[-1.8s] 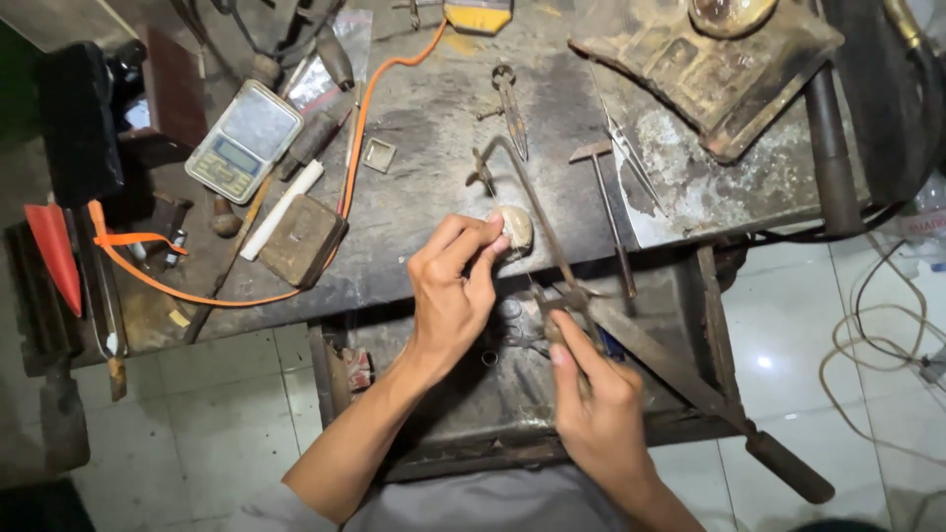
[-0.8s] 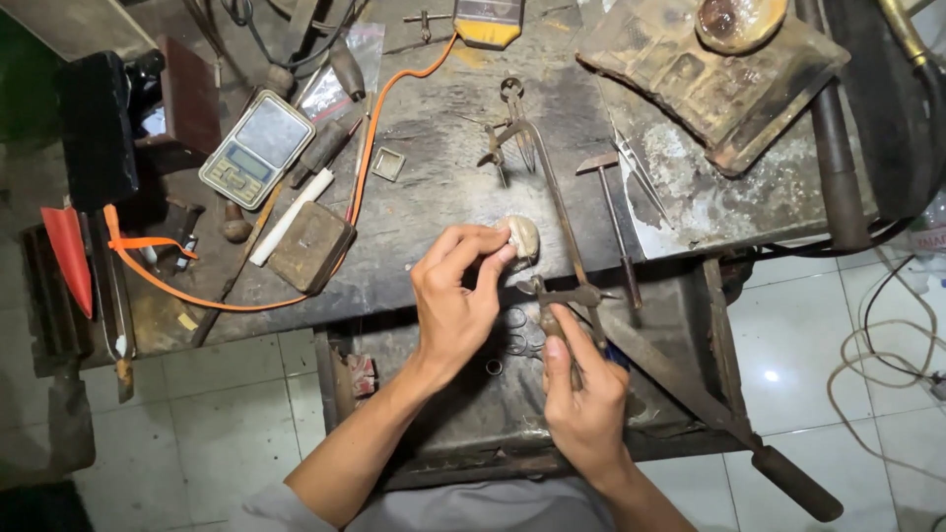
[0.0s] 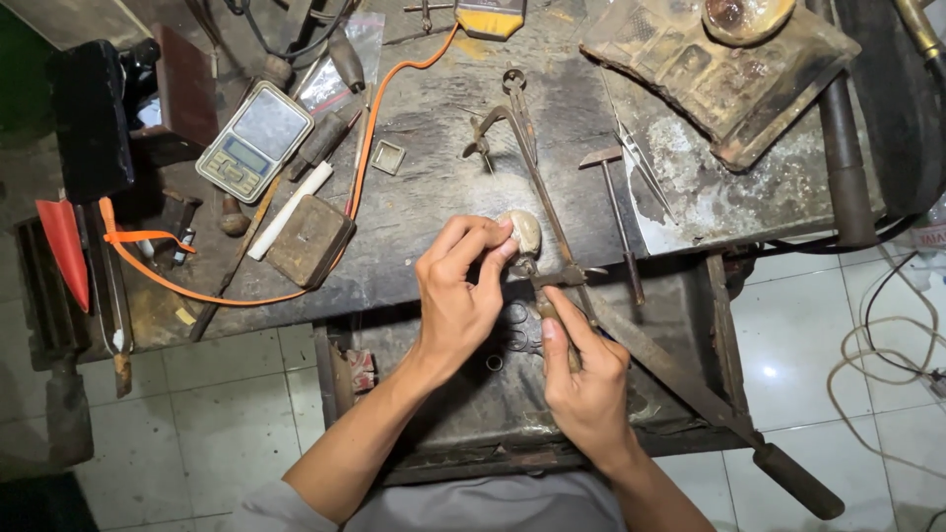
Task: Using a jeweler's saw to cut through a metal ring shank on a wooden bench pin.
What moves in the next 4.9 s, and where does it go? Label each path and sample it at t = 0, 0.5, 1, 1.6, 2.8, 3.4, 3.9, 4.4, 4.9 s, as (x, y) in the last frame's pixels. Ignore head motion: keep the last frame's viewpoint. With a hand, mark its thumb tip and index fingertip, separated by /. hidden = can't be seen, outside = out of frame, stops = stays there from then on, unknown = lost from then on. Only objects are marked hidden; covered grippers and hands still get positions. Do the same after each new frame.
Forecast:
jeweler's saw with wooden handle: (554, 222) (552, 220) (561, 260) (551, 223) (666, 187) (644, 142) (646, 141) (652, 143) (663, 133)
thick silver ring: (511, 235) (512, 234) (511, 233) (513, 232) (516, 247) (510, 257) (516, 265) stops
left hand: (509, 239)/(511, 234) (507, 238)/(510, 236) (505, 238)/(510, 239) (506, 236)/(511, 232) (504, 252)/(512, 232) (501, 265)/(494, 220) (506, 269)/(501, 228) (511, 274)/(504, 231) (516, 278)/(514, 258)
right hand: (550, 328)/(550, 289) (544, 326)/(545, 286) (553, 362)/(556, 325) (543, 331)/(544, 295) (600, 310)/(600, 272) (527, 271)/(562, 214) (530, 275)/(565, 219) (535, 277)/(565, 225) (539, 274)/(579, 217)

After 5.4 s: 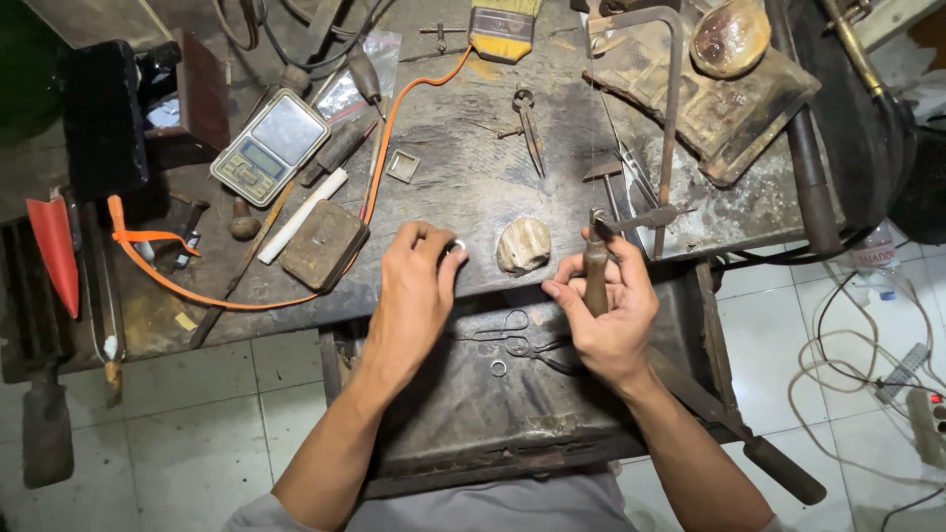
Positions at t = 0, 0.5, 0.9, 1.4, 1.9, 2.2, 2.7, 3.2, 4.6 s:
jeweler's saw with wooden handle: (668, 151) (668, 160) (665, 166) (565, 200) (472, 246) (475, 244) (485, 217) (564, 198) (562, 245)
thick silver ring: (458, 247) (452, 250) (452, 250) (452, 250) (452, 250) (452, 250) (452, 250) (452, 250) (529, 238)
white wax candle stick: (303, 216) (303, 216) (306, 214) (312, 215) (449, 275) (431, 253) (323, 168) (337, 181) (337, 181)
left hand: (461, 248)/(456, 239) (342, 214)/(344, 185) (268, 257)/(284, 228) (282, 266)/(275, 236) (429, 323)/(443, 283) (404, 301)/(420, 262) (322, 228)/(311, 189) (422, 250)/(419, 228) (528, 245)/(526, 231)
right hand: (553, 281)/(593, 227) (564, 276)/(589, 245) (568, 279)/(588, 260) (527, 306)/(537, 271) (495, 326)/(497, 300) (495, 321)/(494, 299) (507, 307)/(515, 282) (535, 297)/(553, 260) (558, 344)/(560, 317)

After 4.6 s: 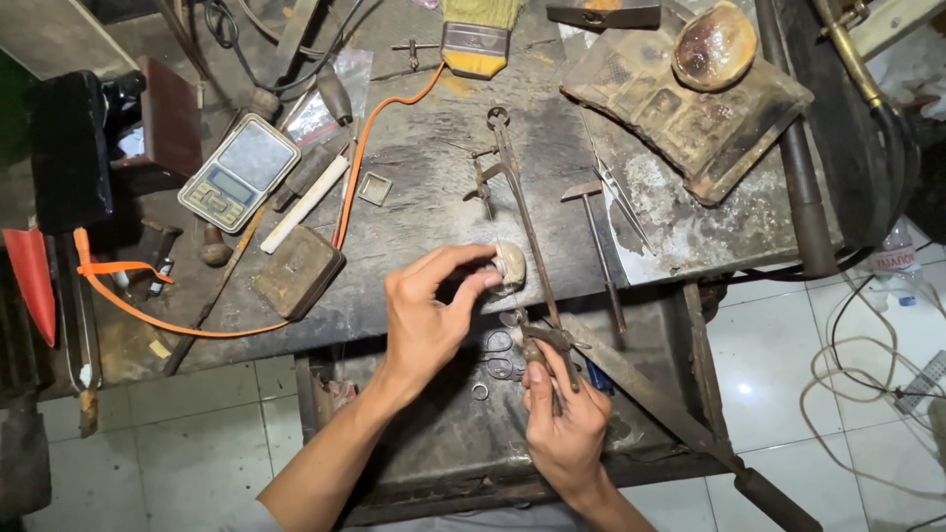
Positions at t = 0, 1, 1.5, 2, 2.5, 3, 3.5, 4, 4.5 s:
jeweler's saw with wooden handle: (538, 266) (548, 267) (559, 287) (545, 259) (553, 248) (549, 247) (546, 260) (556, 290) (541, 253)
right hand: (534, 370)/(537, 341) (536, 373)/(535, 338) (552, 396)/(548, 361) (533, 358)/(530, 323) (536, 356)/(539, 320) (530, 350)/(531, 315) (534, 361)/(531, 328) (553, 402)/(551, 366) (532, 354)/(531, 318)

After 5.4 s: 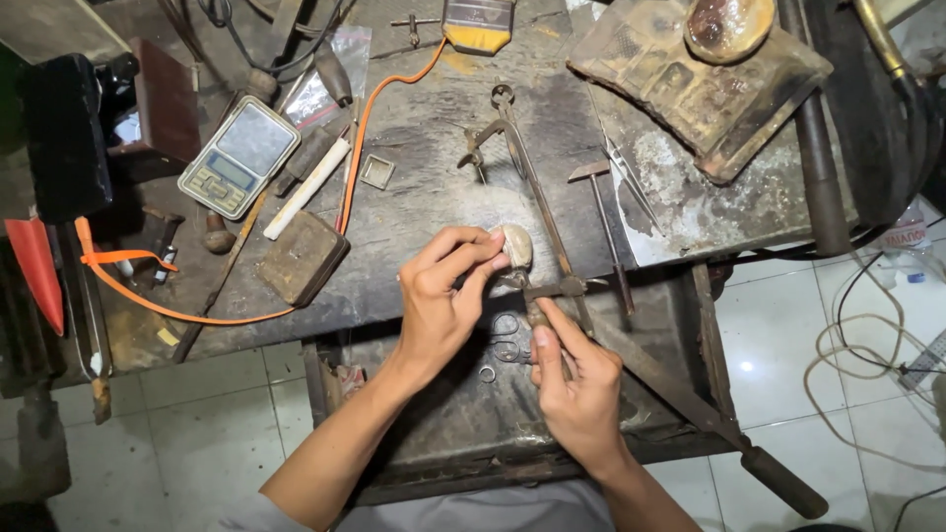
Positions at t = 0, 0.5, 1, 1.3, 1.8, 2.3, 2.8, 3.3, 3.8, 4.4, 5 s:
jeweler's saw with wooden handle: (551, 233) (549, 231) (555, 273) (554, 256) (577, 274) (553, 238) (564, 281) (547, 239) (558, 279) (570, 274) (547, 239)
right hand: (540, 335)/(539, 300) (538, 334)/(538, 298) (542, 379)/(542, 341) (534, 362)/(536, 325) (558, 381)/(564, 349) (549, 345)/(548, 312) (555, 386)/(556, 355) (538, 344)/(540, 307) (544, 387)/(547, 350) (553, 380)/(560, 347) (541, 341)/(543, 306)

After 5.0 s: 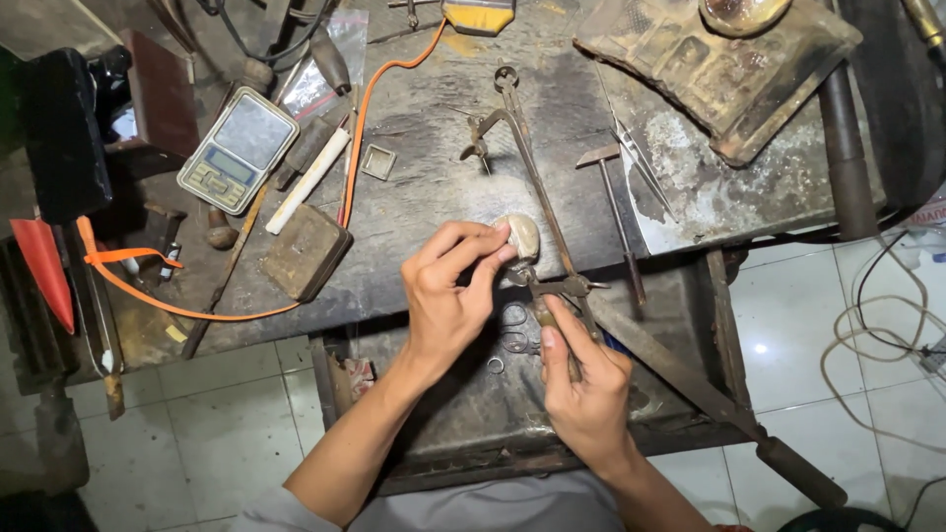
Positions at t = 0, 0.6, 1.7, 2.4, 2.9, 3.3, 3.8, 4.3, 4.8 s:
jeweler's saw with wooden handle: (553, 229) (552, 233) (555, 222) (554, 231) (573, 270) (566, 264) (579, 245) (554, 223) (560, 250)
right hand: (548, 335)/(550, 299) (551, 336)/(548, 299) (548, 329)/(545, 291) (549, 338)/(549, 299) (567, 380)/(568, 345) (560, 371)/(564, 333) (561, 360)/(564, 323) (548, 332)/(547, 295) (549, 360)/(550, 321)

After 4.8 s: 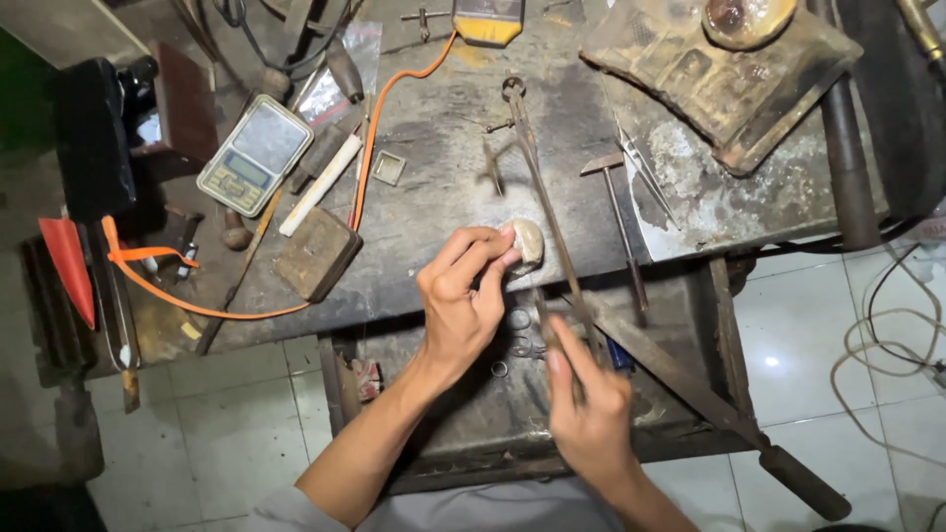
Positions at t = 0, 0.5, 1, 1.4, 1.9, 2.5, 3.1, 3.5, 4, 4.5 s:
jeweler's saw with wooden handle: (563, 254) (572, 269) (656, 266) (688, 249) (685, 251) (665, 246) (647, 245) (639, 251) (509, 285) (521, 284)
thick silver ring: (514, 244) (515, 243) (514, 244) (504, 243) (493, 245) (457, 235) (460, 243) stops
white wax candle stick: (321, 185) (321, 185) (321, 185) (321, 185) (321, 185) (321, 185) (330, 170) (320, 173) (444, 314) (373, 231)
left hand: (510, 247)/(515, 245) (510, 246)/(515, 244) (511, 247)/(511, 242) (500, 255)/(492, 221) (498, 261)/(484, 219) (460, 244)/(454, 244) (312, 189)/(301, 171) (306, 183)/(286, 163) (439, 316)/(453, 298) (354, 236)/(362, 215)
right hand: (552, 362)/(553, 324) (562, 374)/(564, 338) (596, 365)/(611, 316) (600, 353)/(632, 297) (594, 353)/(630, 306) (583, 350)/(621, 305) (567, 357)/(608, 309) (565, 366)/(604, 316) (509, 392)/(525, 349) (518, 387)/(532, 346)

